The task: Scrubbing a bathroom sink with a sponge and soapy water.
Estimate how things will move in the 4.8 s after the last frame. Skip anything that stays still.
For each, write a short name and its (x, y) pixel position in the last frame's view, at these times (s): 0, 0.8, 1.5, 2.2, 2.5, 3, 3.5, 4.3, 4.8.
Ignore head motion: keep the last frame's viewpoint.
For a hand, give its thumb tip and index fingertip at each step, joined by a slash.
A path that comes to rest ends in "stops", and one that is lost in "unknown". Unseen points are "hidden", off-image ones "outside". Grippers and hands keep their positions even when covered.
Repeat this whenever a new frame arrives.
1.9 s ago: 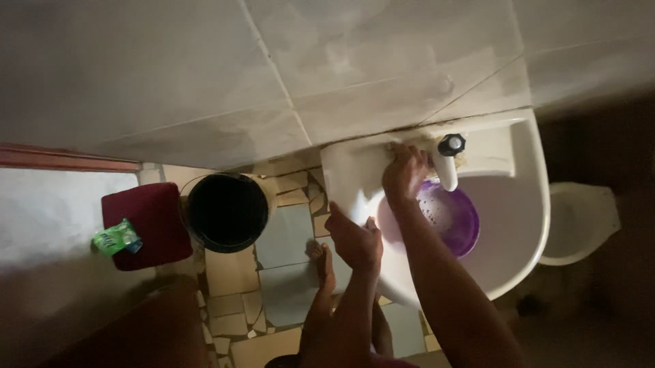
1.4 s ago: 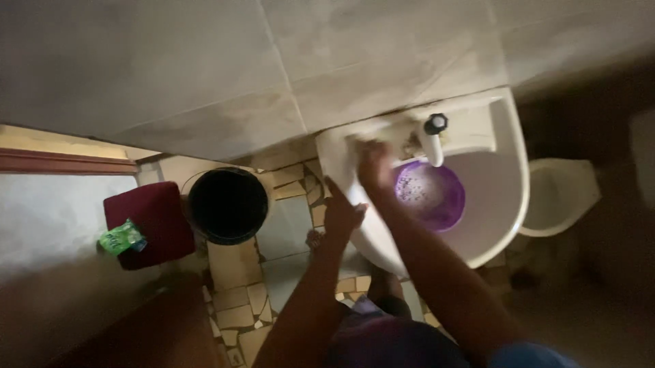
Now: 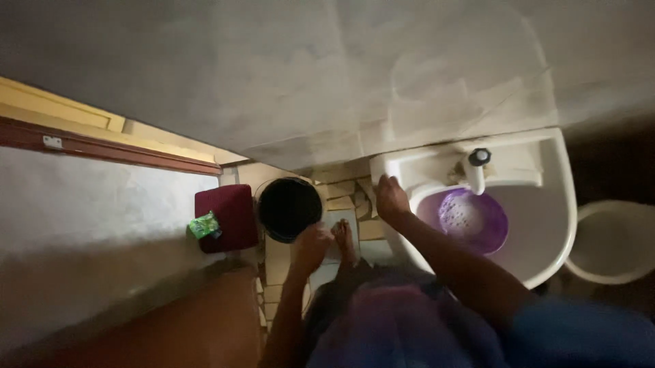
small pale sponge: (384, 180) hidden hidden (422, 255) (407, 218) (417, 241) (429, 270) (431, 260) (404, 228)
left hand: (328, 241)/(332, 234) (266, 257)/(258, 249) (284, 250)/(275, 240) (311, 226)/(308, 212) (295, 240)/(290, 228) (271, 304)/(266, 296) (298, 280)/(299, 273) (353, 238)/(356, 224) (354, 232)/(359, 221)
right hand: (380, 196)/(382, 187) (370, 196)/(368, 167) (380, 211)/(381, 184) (419, 257)/(421, 254) (407, 234)/(411, 229) (429, 239)/(433, 239) (427, 272)/(423, 264) (425, 258)/(444, 258) (400, 233)/(404, 223)

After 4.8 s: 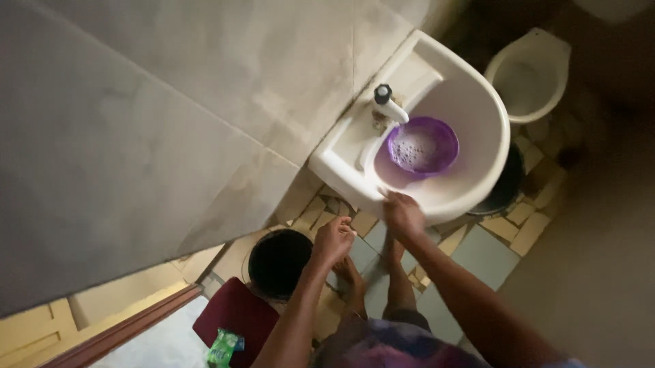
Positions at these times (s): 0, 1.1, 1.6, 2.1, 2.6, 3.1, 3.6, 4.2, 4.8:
small pale sponge: (386, 193) (360, 123) (370, 120) (366, 114) (346, 128) (316, 161) (312, 165) (370, 179) (440, 186)
left hand: (352, 232)/(348, 219) (358, 179)/(324, 161) (355, 183)/(323, 163) (353, 177)/(318, 161) (348, 176)/(313, 170) (349, 201)/(343, 204) (348, 242)/(337, 244) (353, 174)/(329, 182) (350, 160)/(319, 172)
right hand: (387, 200)/(383, 190) (362, 135)/(351, 128) (368, 136)/(366, 131) (365, 126)/(363, 119) (348, 131)/(344, 131) (322, 156)/(315, 159) (315, 188)/(313, 175) (375, 182)/(374, 182) (438, 192)/(433, 190)

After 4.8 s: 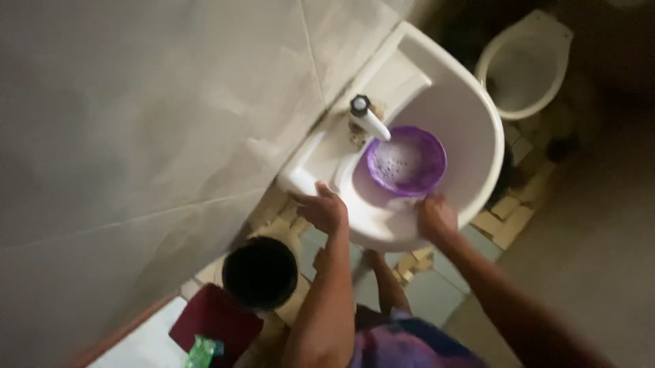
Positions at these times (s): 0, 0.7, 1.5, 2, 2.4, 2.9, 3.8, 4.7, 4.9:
small pale sponge: (422, 204) (412, 149) (375, 181) (297, 154) (312, 129) (312, 131) (312, 166) (348, 137) (343, 152)
left hand: (321, 183)/(286, 195) (321, 179)/(290, 191) (314, 175)/(284, 184) (308, 173)/(277, 177) (300, 168)/(269, 175) (306, 170)/(275, 176) stops
right hand: (420, 212)/(415, 208) (420, 155)/(411, 153) (375, 175)/(376, 171) (305, 155)/(300, 152) (315, 133)/(312, 131) (314, 135)/(313, 128) (321, 165)/(324, 165) (350, 138)/(341, 140) (348, 154)/(343, 154)

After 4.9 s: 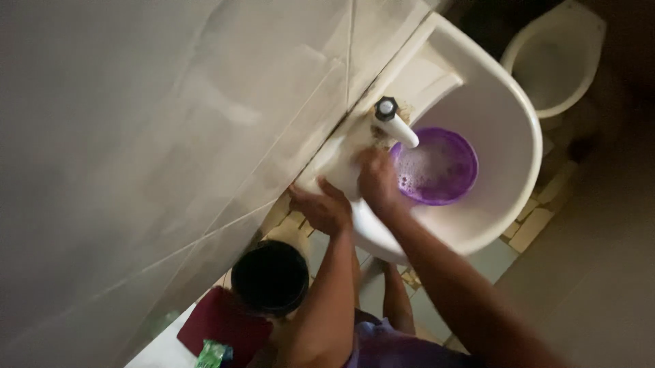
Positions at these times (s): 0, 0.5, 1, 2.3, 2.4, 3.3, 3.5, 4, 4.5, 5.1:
small pale sponge: (360, 159) (330, 176) (364, 232) hidden hidden (468, 210) (444, 171) (409, 170) (419, 195) (389, 229)
left hand: (319, 176)/(287, 184) (315, 179)/(291, 187) (322, 201)/(285, 189) (352, 220)/(352, 201) (349, 225)/(352, 206) (398, 257)/(397, 240) (421, 256)/(413, 249) (421, 252)/(411, 240) (414, 240)/(402, 225) (350, 234)/(345, 220)
right hand: (366, 161)/(361, 161) (337, 184)/(334, 177) (367, 238)/(370, 240) (387, 271)/(378, 235) (414, 263)/(414, 246) (468, 214)/(464, 211) (441, 171)/(435, 166) (420, 171)/(419, 166) (413, 197)/(412, 198) (387, 227)/(390, 225)

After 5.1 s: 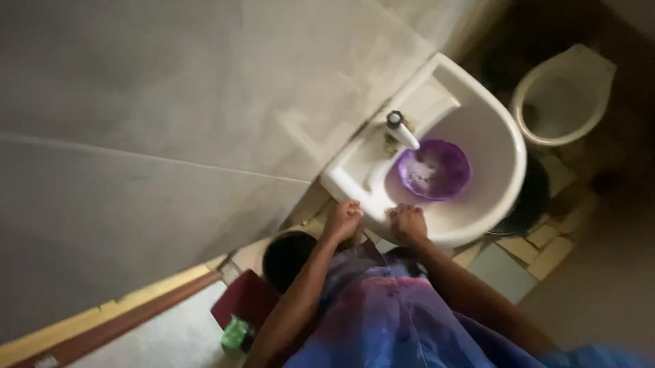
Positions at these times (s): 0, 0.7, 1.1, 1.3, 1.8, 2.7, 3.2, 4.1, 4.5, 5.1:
small pale sponge: (393, 214) (424, 230) (421, 229) (421, 229) (497, 208) (451, 232) (401, 227) (470, 214) (438, 165) (420, 178)
left hand: (360, 210)/(358, 201) (346, 204)/(347, 198) (357, 208)/(356, 203) (364, 214)/(359, 209) (386, 226)/(381, 217) (345, 216)/(344, 211) (333, 217)/(332, 210) (372, 239)/(366, 234) (385, 244)/(379, 239) (381, 265)/(375, 258)
right hand: (391, 212)/(395, 211) (422, 238)/(421, 234) (464, 219)/(465, 207) (427, 238)/(421, 228) (497, 206)/(494, 205) (451, 227)/(455, 229) (401, 226)/(403, 228) (476, 220)/(466, 217) (436, 167)/(435, 167) (411, 184)/(415, 180)

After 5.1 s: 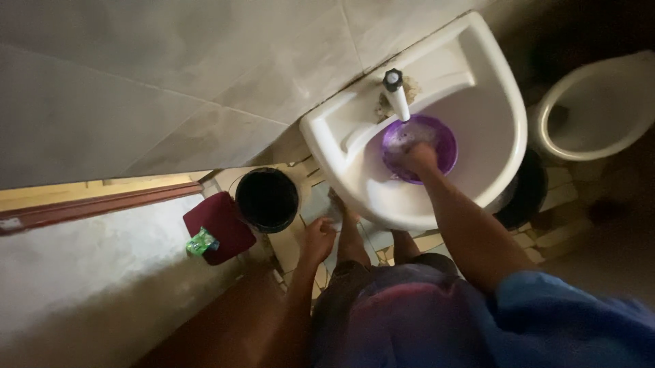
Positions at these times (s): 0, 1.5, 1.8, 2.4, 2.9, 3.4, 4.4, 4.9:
small pale sponge: (406, 154) (384, 164) (329, 172) (308, 157) hidden hidden hidden hidden
left hand: (332, 228)/(330, 220) (337, 215)/(336, 211) (327, 170)/(333, 172) (310, 185)/(319, 183) (296, 187)/(304, 189) (330, 172)/(333, 175) (361, 175)/(358, 170) (351, 164)/(352, 159)
right hand: (394, 158)/(401, 154) (385, 161)/(384, 160) (330, 178)/(327, 165) (308, 165)/(302, 153) (345, 226)/(338, 209) (365, 243)/(358, 211) (477, 174)/(535, 172) (454, 195)/(508, 191)

